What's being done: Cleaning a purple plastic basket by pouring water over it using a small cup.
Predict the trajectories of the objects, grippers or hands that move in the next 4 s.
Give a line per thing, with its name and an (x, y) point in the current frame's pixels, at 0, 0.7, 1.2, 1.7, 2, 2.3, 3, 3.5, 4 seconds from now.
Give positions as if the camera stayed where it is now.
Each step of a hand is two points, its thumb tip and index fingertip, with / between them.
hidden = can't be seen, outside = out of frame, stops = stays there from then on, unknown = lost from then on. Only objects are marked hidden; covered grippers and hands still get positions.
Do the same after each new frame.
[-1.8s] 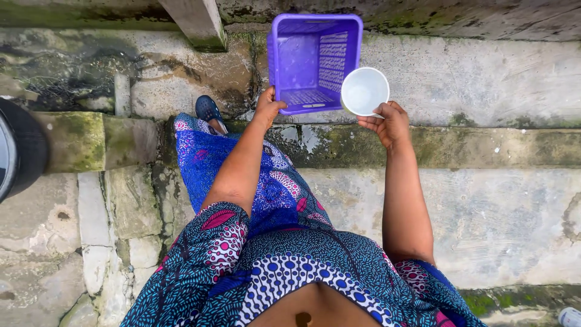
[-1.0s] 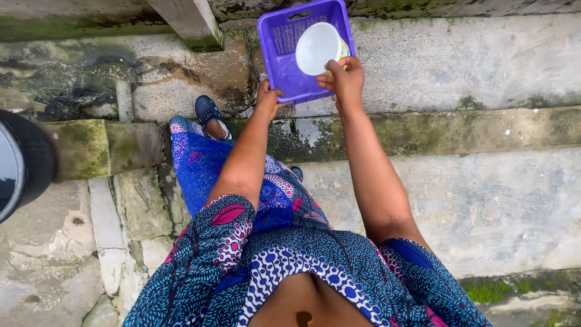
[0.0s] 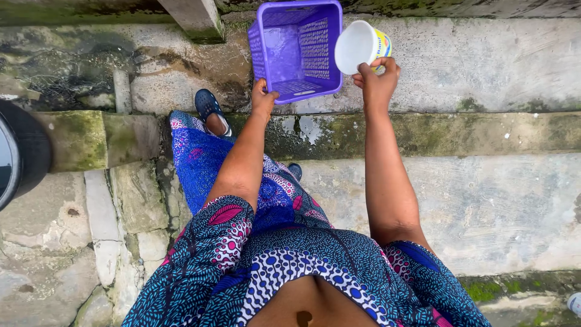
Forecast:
purple plastic basket: (296, 52) (295, 55) (284, 56) (287, 58) (283, 56) (279, 48) outside outside (177, 94)
small white cup with yellow label: (362, 48) (352, 32) (359, 54) (380, 74) (378, 106) (368, 97) (363, 34) (360, 46) (315, 69)
left hand: (280, 92)/(276, 82) (284, 93)/(280, 86) (283, 97)/(277, 92) (282, 94)/(274, 91) (279, 88)/(270, 82) (276, 72)/(273, 63) outside outside (167, 129)/(163, 128)
right hand: (363, 64)/(374, 63) (347, 48)/(358, 50) (350, 72)/(363, 69) (363, 94)/(380, 91) (361, 118)/(377, 118) (352, 109)/(366, 110) (347, 50)/(364, 49) (350, 65)/(362, 66) (315, 86)/(330, 80)

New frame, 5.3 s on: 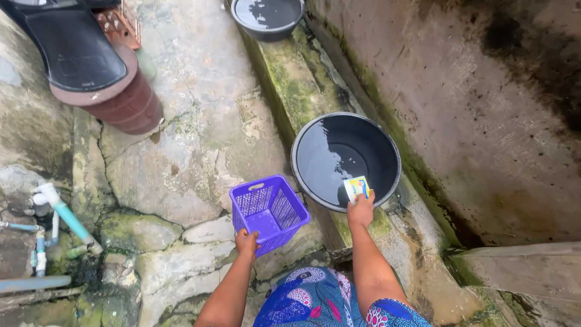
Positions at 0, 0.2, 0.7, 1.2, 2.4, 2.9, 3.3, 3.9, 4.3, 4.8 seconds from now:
purple plastic basket: (268, 214) (267, 207) (268, 204) (268, 205) (392, 289) outside outside outside outside outside
small white cup with yellow label: (357, 189) (348, 183) (341, 181) (340, 172) (475, 318) outside outside outside outside outside
left hand: (259, 227)/(256, 225) (260, 220)/(256, 219) (262, 217)/(258, 217) (260, 218)/(257, 218) (365, 288)/(365, 286) outside outside outside outside outside
right hand: (348, 202)/(357, 196) (343, 199)/(350, 194) (335, 188)/(347, 185) (347, 180)/(344, 181) outside outside outside outside outside outside

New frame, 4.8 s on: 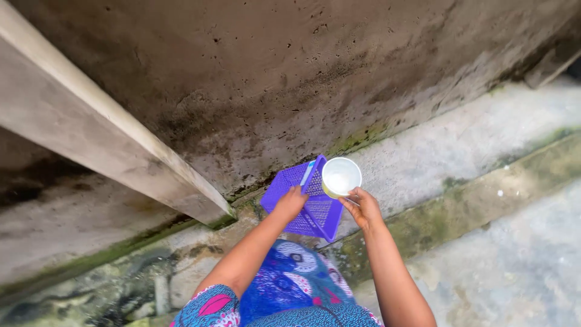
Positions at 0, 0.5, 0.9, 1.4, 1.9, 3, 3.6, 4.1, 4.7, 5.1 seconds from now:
purple plastic basket: (304, 200) (306, 181) (306, 199) (312, 206) (310, 193) (303, 184) (309, 186) (312, 194) (313, 192) (316, 197)
small white cup with yellow label: (341, 178) (350, 176) (358, 191) (338, 181) (312, 172) (303, 171) (311, 167) (315, 165) (317, 161) (327, 163)
left hand: (303, 201)/(304, 198) (297, 193)/(299, 186) (310, 202)/(309, 198) (296, 185)/(291, 187) (296, 181)/(295, 178) (282, 185)/(284, 184) (298, 207)/(293, 195) (299, 215)/(294, 209) (299, 213)/(293, 210) (300, 219)/(296, 203)
right hand: (353, 189)/(349, 189) (362, 188)/(360, 186) (370, 202)/(368, 200) (352, 190)/(350, 189) (326, 176)/(326, 176) (314, 173)/(315, 173) (321, 172)/(325, 170) (322, 170)/(327, 169) (326, 166)/(328, 166) (336, 167)/(335, 168)

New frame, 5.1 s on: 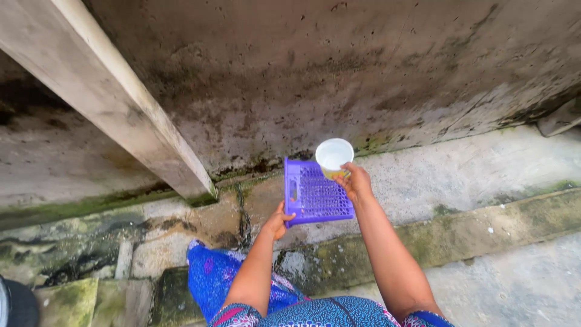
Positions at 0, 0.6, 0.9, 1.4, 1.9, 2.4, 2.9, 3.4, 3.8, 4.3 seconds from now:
purple plastic basket: (318, 192) (301, 189) (279, 193) (299, 168) (314, 198) (319, 206) (306, 187) stops
small white cup with yellow label: (335, 158) (331, 164) (332, 164) (339, 167) (334, 177) (326, 180) (331, 158) (335, 157) (337, 148) (324, 149)
left hand: (298, 212)/(295, 195) (293, 184)/(288, 191) (284, 176)/(281, 180) (286, 169)/(286, 166) (294, 195)/(293, 206) (304, 194)/(302, 212) (277, 175)/(283, 190) (272, 176)/(279, 189) (268, 171)/(277, 182) (274, 169)/(283, 187)
right hand: (344, 164)/(343, 164) (340, 173)/(342, 171) (341, 174)/(343, 171) (349, 177)/(349, 175) (346, 186)/(350, 185) (336, 188)/(341, 187) (342, 166)/(344, 166) (343, 164)/(347, 164) (344, 155)/(348, 154) (333, 154)/(334, 152)

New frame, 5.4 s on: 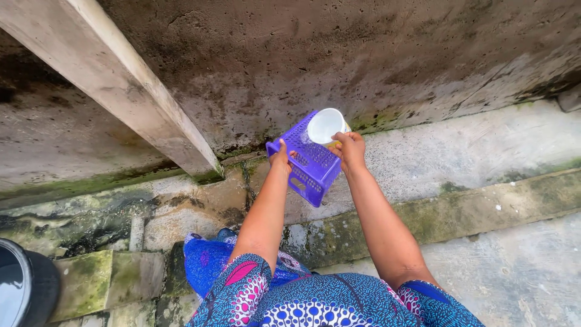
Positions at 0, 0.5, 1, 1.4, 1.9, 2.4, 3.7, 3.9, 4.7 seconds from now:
purple plastic basket: (307, 158) (308, 148) (303, 149) (300, 145) (307, 152) (312, 163) (299, 150) (302, 169) (315, 168)
small white cup with yellow label: (329, 128) (347, 119) (349, 125) (341, 135) (348, 123) (355, 124) (352, 169) (347, 177) (345, 150)
left hand: (282, 131)/(287, 142) (269, 136)/(279, 145) (267, 141)/(279, 149) (270, 138)/(278, 147) (276, 144)/(282, 149) (282, 149)/(287, 155) (297, 163)/(296, 159) (302, 175)/(296, 166) (305, 165)/(303, 163)
right hand: (334, 134)/(342, 133) (351, 126)/(360, 126) (357, 132)/(360, 132) (349, 143)/(355, 142) (347, 132)/(358, 131) (352, 132)/(365, 131) (363, 181)/(369, 182) (358, 188)/(365, 189) (351, 161)/(361, 160)

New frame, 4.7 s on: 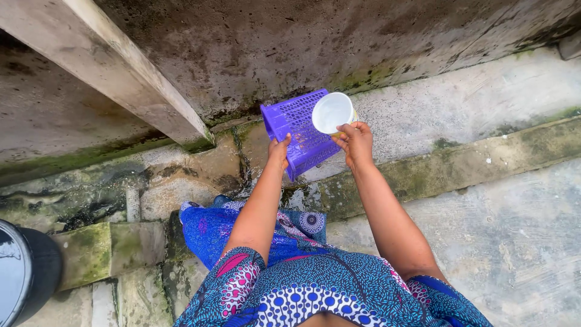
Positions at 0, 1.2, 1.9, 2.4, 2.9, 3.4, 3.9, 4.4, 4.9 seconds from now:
purple plastic basket: (302, 134) (302, 132) (294, 130) (292, 127) (300, 136) (288, 124) (293, 146) (290, 139) (297, 138)
small white cup with yellow label: (334, 114) (340, 106) (349, 117) (342, 117) (335, 96) (345, 115) (370, 157) (362, 155) (332, 147)
left hand: (292, 131)/(290, 129) (287, 139)/(283, 132) (279, 136)/(276, 130) (279, 134)/(276, 128) (282, 141)/(281, 136) (281, 131)/(266, 112) (276, 123)/(278, 121) (285, 154)/(281, 150) (294, 155)/(290, 148)
right hand: (340, 127)/(350, 125) (348, 110)/(350, 112) (354, 123)/(364, 123) (343, 124)/(355, 123) (330, 106)/(346, 101) (356, 122)/(357, 122) (380, 167)/(382, 167) (372, 170)/(381, 169) (330, 160)/(343, 153)

